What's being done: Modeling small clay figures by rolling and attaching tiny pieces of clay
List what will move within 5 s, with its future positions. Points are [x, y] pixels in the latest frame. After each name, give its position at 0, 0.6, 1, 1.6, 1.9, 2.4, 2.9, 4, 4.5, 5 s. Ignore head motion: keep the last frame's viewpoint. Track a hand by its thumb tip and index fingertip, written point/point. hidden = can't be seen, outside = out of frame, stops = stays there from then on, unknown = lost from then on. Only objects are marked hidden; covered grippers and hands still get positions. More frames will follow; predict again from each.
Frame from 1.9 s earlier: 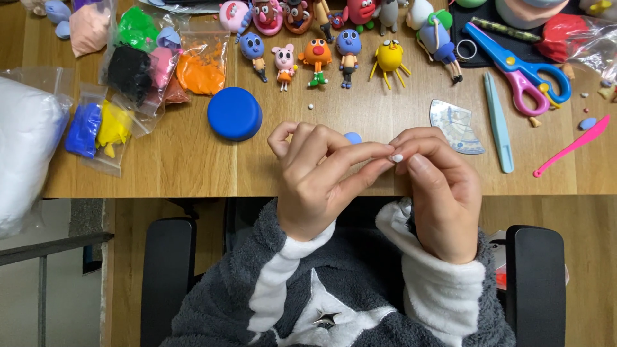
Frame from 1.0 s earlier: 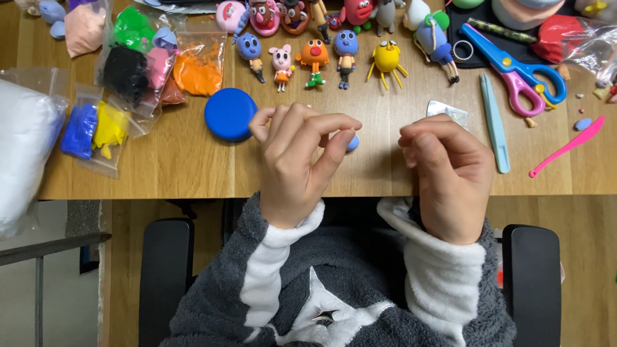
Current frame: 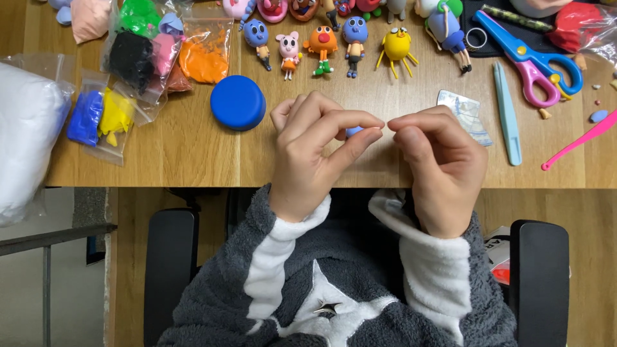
left hand: [378, 131]/[378, 126] [391, 133]/[382, 130] [372, 116]/[368, 120] [380, 118]/[378, 114] [370, 106]/[362, 107] [378, 110]/[382, 97] [385, 118]/[389, 104] [304, 177]/[303, 175] [231, 142]/[234, 138] [221, 141]/[220, 143]
right hand: [406, 125]/[394, 127] [410, 122]/[415, 119] [410, 121]/[414, 124] [412, 107]/[405, 116] [403, 112]/[416, 111] [406, 109]/[406, 101] [416, 115]/[419, 105] [317, 179]/[317, 181] [311, 108]/[307, 104] [307, 90]/[301, 85]

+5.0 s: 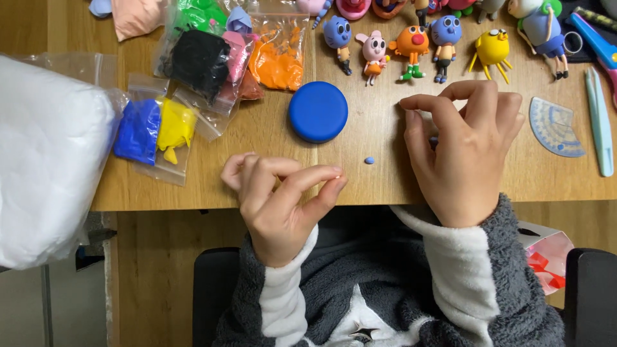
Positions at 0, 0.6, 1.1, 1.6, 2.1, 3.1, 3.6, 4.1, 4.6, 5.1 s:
left hand: [343, 173]/[337, 174] [348, 169]/[341, 168] [430, 188]/[417, 184] [511, 189]/[497, 177] [534, 174]/[529, 165] [532, 174]/[497, 176] [513, 190]/[527, 183] [462, 188]/[473, 187] [395, 168]/[389, 171] [374, 154]/[387, 141]
right hand: [417, 108]/[411, 102] [417, 112]/[419, 97] [512, 136]/[515, 133] [520, 160]/[527, 137] [517, 133]/[526, 131] [532, 160]/[544, 132] [520, 190]/[515, 176] [472, 189]/[471, 179] [445, 107]/[453, 106] [412, 95]/[412, 90]

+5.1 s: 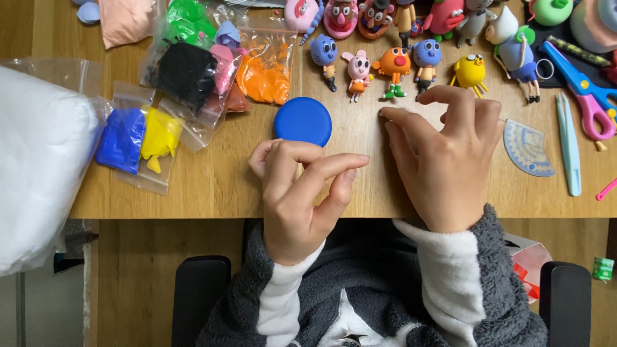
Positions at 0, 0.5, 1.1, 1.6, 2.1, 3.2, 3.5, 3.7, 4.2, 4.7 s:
tiny white clay piece: [488, 174] [488, 174] [488, 174] [499, 176] [511, 177] hidden hidden hidden hidden hidden
tiny white clay piece: hidden hidden hidden hidden [544, 196] hidden hidden hidden [502, 175] hidden
left hand: [348, 171]/[361, 158] [376, 177]/[365, 168] [399, 171]/[396, 166] [509, 216]/[477, 208] [547, 198]/[535, 186] [519, 185]/[514, 182] [512, 175]/[505, 185] [502, 170]/[505, 176] [501, 180]/[505, 170] [494, 172]/[500, 174]
right hand: [388, 114]/[388, 108] [380, 127]/[400, 130] [510, 180]/[516, 169] [524, 175]/[526, 178] [533, 176]/[548, 179] [544, 162]/[564, 163] [534, 170]/[550, 175] [528, 168]/[528, 166] [526, 166]/[526, 160] [534, 168]/[543, 169]

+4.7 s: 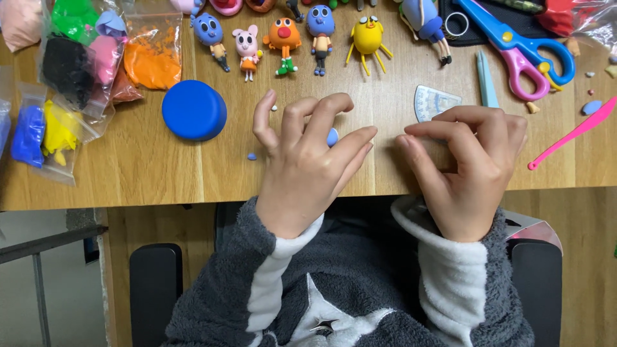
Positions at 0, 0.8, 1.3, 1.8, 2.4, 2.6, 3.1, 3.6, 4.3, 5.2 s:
tiny white clay piece: hidden hidden hidden [433, 113] [430, 114] [419, 107] [412, 108] [406, 109] [404, 105] [412, 106]
left hand: [371, 137]/[368, 138] [380, 134]/[372, 138] [364, 124]/[364, 119] [357, 115]/[358, 110] [357, 118]/[358, 114] [343, 118]/[348, 112] [354, 137]/[351, 137] [362, 131]/[340, 88] [357, 115]/[327, 81] [365, 115]/[323, 74]
right hand: [403, 129]/[414, 130] [412, 126]/[415, 126] [433, 129]/[431, 126] [447, 123]/[421, 107] [436, 118]/[419, 111] [441, 128]/[413, 100] [420, 121]/[414, 136] [459, 131]/[399, 104] [448, 119]/[402, 101] [436, 125]/[401, 97]

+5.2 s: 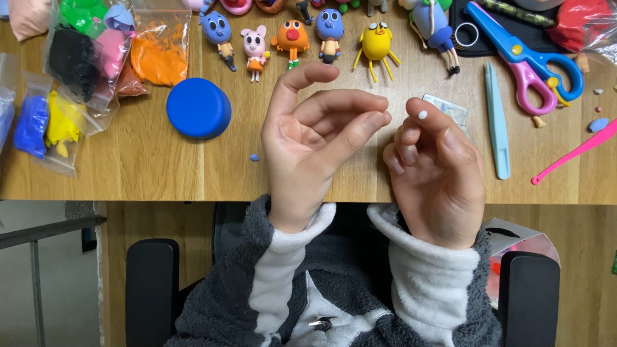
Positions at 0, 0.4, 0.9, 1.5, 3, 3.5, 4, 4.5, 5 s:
tiny white clay piece: [422, 115] [421, 114] [423, 114] [425, 112] [446, 112] [445, 120] [445, 123] [438, 118] [440, 116]
tiny white clay piece: hidden hidden hidden hidden [425, 101] [410, 124] [413, 117] [416, 110] [419, 109]
left hand: [376, 123]/[336, 79] [376, 114]/[332, 78] [357, 103]/[338, 87] [383, 116]/[338, 82] [399, 132]/[377, 101] [403, 138]/[364, 113] [405, 139]/[370, 112] [387, 131]/[367, 103] [394, 133]/[383, 106]
right hand: [446, 136]/[412, 105] [446, 136]/[412, 105] [445, 137]/[414, 104] [448, 137]/[416, 103] [458, 156]/[441, 102] [457, 154]/[439, 110] [447, 158]/[439, 115] [439, 158]/[439, 112] [437, 155]/[438, 109]

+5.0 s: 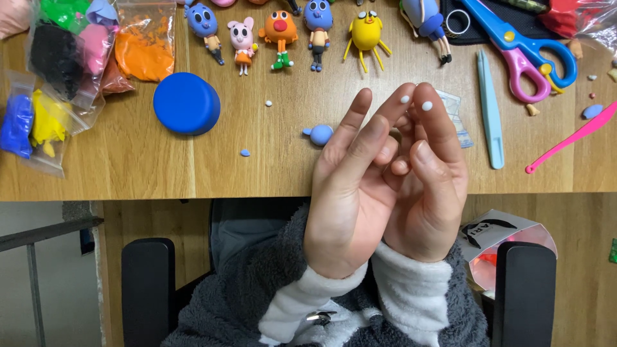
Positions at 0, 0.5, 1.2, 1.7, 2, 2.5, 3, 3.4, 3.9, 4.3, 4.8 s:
light blue clay head: [321, 135] [321, 135] [321, 135] [321, 135] [321, 135] [321, 135] [316, 131] [343, 166] [368, 178] [372, 158] [375, 158]
tiny white clay piece: [427, 106] [427, 118] [435, 116] [436, 107] [435, 109] [448, 103] [437, 111] [409, 126] [456, 175] [457, 157] [467, 125]
tiny white clay piece: [405, 99] [405, 104] [406, 110] [412, 101] [410, 103] [299, 92] [315, 100] [329, 107] [361, 112] [384, 115] [384, 115]
left hand: [380, 124]/[370, 97] [390, 136]/[359, 107] [385, 134]/[366, 101] [388, 128]/[387, 99] [385, 129]/[384, 103] [316, 150]/[255, 76] [317, 138]/[312, 86] [338, 181]/[275, 68] [346, 191]/[311, 65] [353, 160]/[349, 71] [357, 159]/[347, 72]
right hand: [425, 145]/[426, 99] [424, 154]/[427, 105] [430, 157]/[438, 102] [424, 140]/[434, 84] [423, 140]/[435, 83] [444, 155]/[447, 94] [435, 163]/[436, 103] [356, 198]/[415, 111] [364, 187]/[472, 159] [363, 176]/[474, 142] [379, 176]/[483, 105]

